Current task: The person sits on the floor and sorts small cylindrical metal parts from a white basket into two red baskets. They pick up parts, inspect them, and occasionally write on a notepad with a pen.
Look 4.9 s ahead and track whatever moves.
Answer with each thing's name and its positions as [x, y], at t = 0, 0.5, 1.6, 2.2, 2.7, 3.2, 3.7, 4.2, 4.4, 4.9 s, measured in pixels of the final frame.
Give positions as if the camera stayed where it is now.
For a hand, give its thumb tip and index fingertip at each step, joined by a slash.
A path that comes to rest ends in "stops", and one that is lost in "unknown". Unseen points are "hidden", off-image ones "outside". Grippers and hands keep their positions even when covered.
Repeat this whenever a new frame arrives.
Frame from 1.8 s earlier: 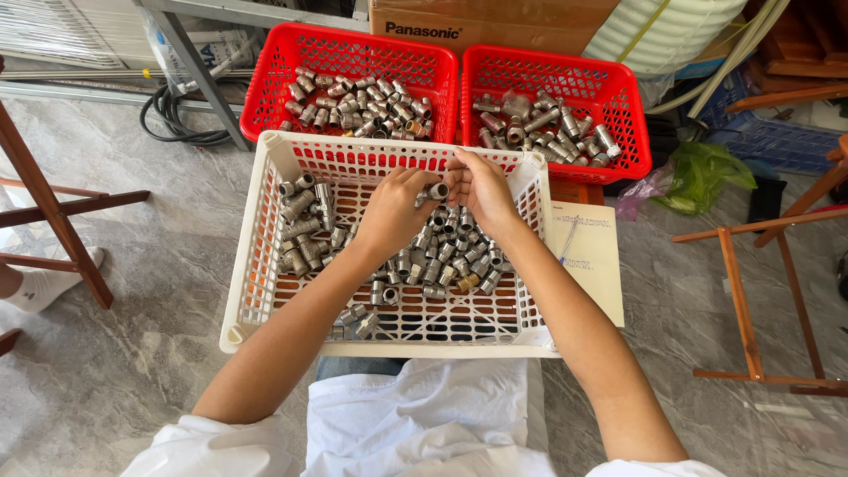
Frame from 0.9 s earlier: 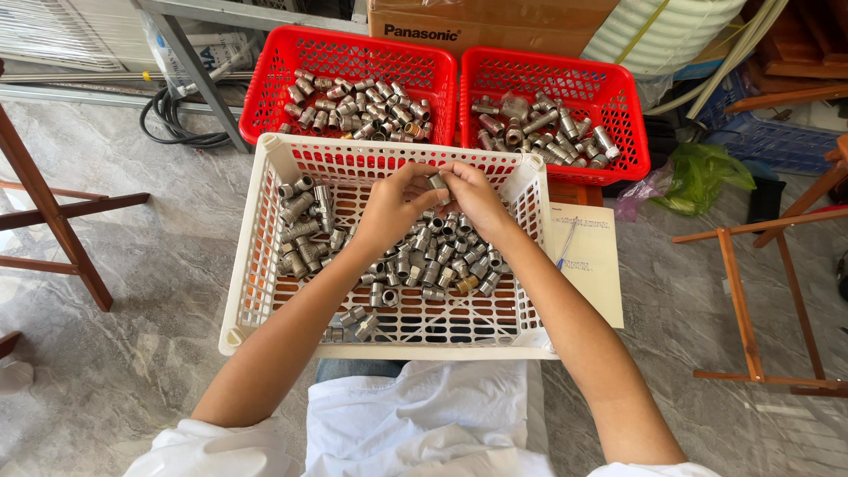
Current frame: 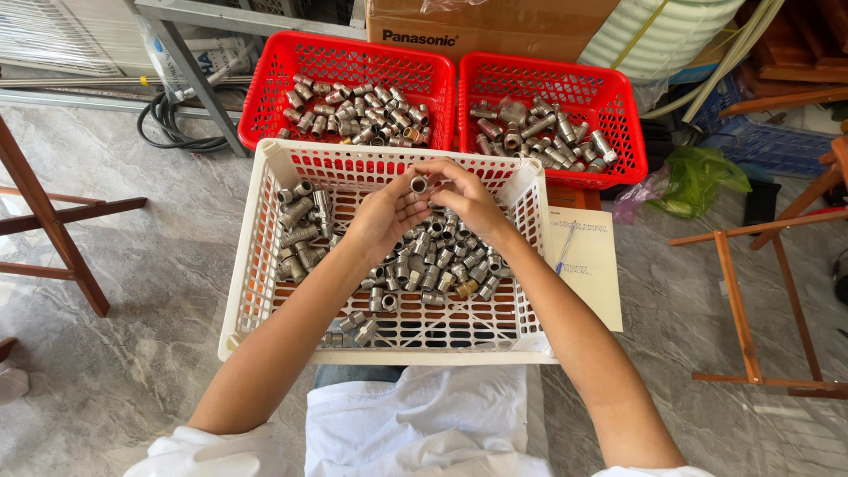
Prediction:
small steel pipe fitting: [419, 184] [418, 182] [436, 183] [435, 187] [414, 165] [412, 167] [383, 130] hidden hidden hidden
left hand: [416, 162]/[427, 186] [419, 153]/[433, 189] [444, 206]/[440, 153] [432, 197]/[436, 163] [424, 162]/[425, 150] [415, 156]/[418, 146] [387, 99]/[395, 110] [395, 34]/[388, 41] [429, 143]/[440, 122] outside/[564, 442]
right hand: [423, 195]/[401, 163] [399, 195]/[396, 172] [428, 157]/[415, 183] [436, 162]/[413, 200] [437, 154]/[412, 190] [437, 148]/[412, 181] [415, 182]/[408, 201] [411, 189]/[404, 203] [431, 185]/[431, 197] [559, 239]/[569, 218]

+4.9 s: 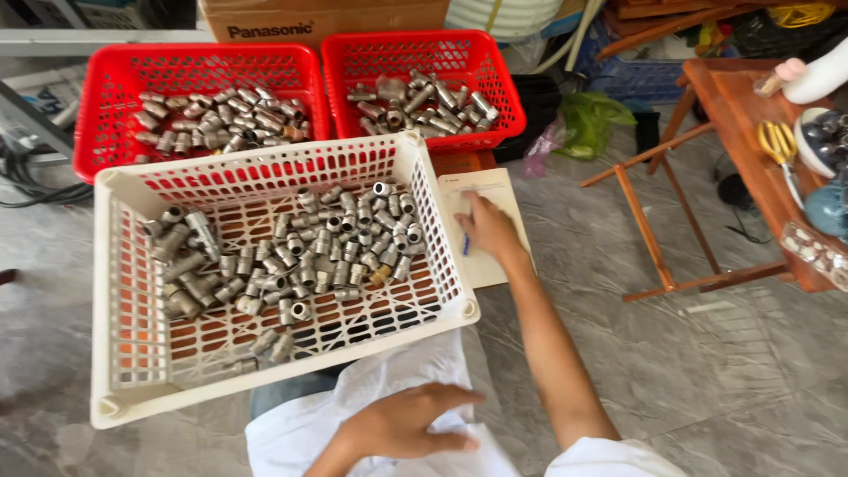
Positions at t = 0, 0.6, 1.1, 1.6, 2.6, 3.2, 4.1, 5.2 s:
blue ballpoint pen: [468, 228] [506, 183] [487, 194] [476, 204] hidden hidden hidden hidden
left hand: [472, 446]/[484, 399] [505, 303]/[506, 264] [492, 310]/[498, 274] [518, 354]/[510, 289] [224, 269]/[228, 256] [283, 189]/[267, 166] [296, 196]/[283, 172] [284, 193]/[275, 169]
right hand: [445, 208]/[452, 185] [462, 163]/[463, 165] [451, 181]/[455, 190] [454, 179]/[453, 170] [419, 174]/[392, 161] [265, 166]/[264, 186] [272, 161]/[260, 197] [308, 159]/[294, 181]

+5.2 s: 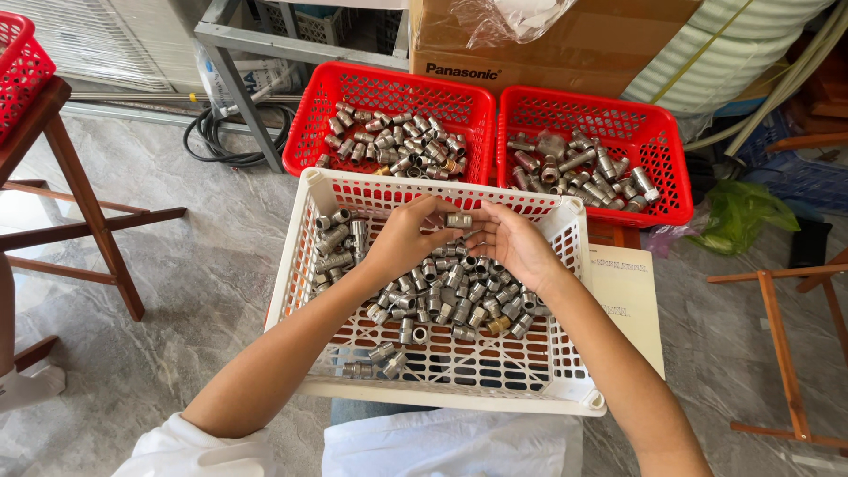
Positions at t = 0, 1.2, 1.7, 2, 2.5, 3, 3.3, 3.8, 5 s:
left hand: [462, 234]/[460, 208] [463, 235]/[465, 209] [465, 223]/[463, 204] [467, 221]/[466, 205] [460, 227]/[465, 200] [468, 242]/[474, 203] [472, 244]/[471, 209] [465, 220]/[462, 224] [475, 228]/[477, 216]
right hand: [486, 204]/[462, 218] [482, 204]/[463, 219] [463, 230]/[455, 202] [451, 237]/[451, 199] [457, 228]/[452, 218] [469, 210]/[452, 236] [471, 209]/[455, 242] [470, 208]/[457, 234] [447, 231]/[444, 207]

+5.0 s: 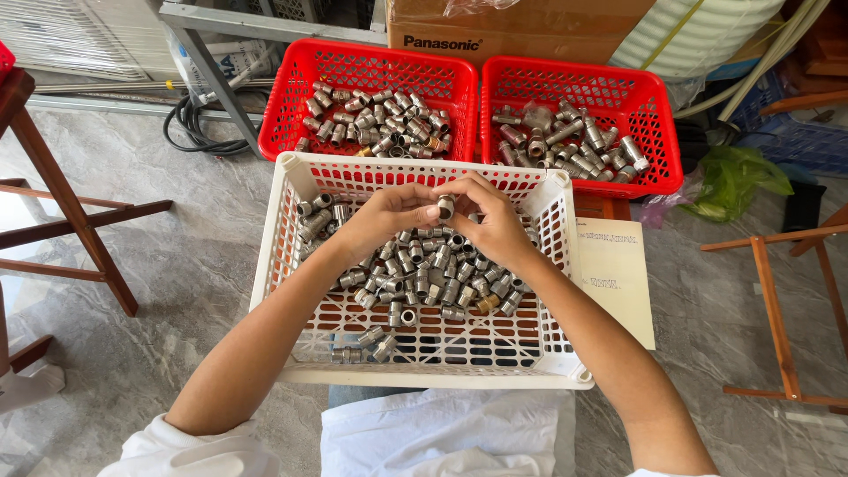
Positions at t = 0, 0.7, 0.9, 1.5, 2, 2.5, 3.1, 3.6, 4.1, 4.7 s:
blue ballpoint pen: hidden hidden hidden hidden [582, 247] [582, 247] [582, 247] [621, 280] [667, 250] [640, 245]
left hand: [456, 207]/[459, 194] [464, 224]/[463, 195] [457, 224]/[453, 193] [430, 216]/[436, 196] [387, 119]/[384, 121] [344, 79]/[333, 94] [515, 374]/[536, 368] [663, 425]/[654, 356] [619, 367]/[631, 332] [605, 369]/[620, 332]
right hand: [429, 211]/[424, 186] [438, 216]/[440, 174] [428, 219]/[429, 187] [430, 221]/[427, 205] [418, 232]/[411, 222] [424, 230]/[420, 222] [624, 184]/[624, 180] [620, 244]/[630, 209] [617, 223]/[617, 230] [602, 227]/[604, 241]

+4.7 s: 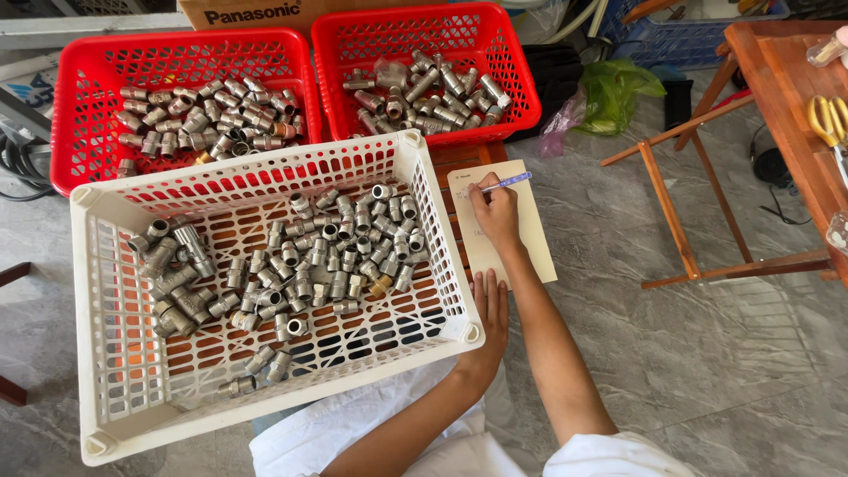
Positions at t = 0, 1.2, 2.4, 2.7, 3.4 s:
blue ballpoint pen: [500, 184] [419, 205] stops
left hand: [501, 313]/[505, 274] [210, 299]/[218, 286] [301, 225]/[288, 200] [308, 233]/[295, 209] [298, 228]/[285, 208]
right hand: [463, 175]/[468, 189] [308, 195]/[288, 189] [296, 164]/[263, 193] [294, 158]/[255, 192] [292, 159]/[267, 190]

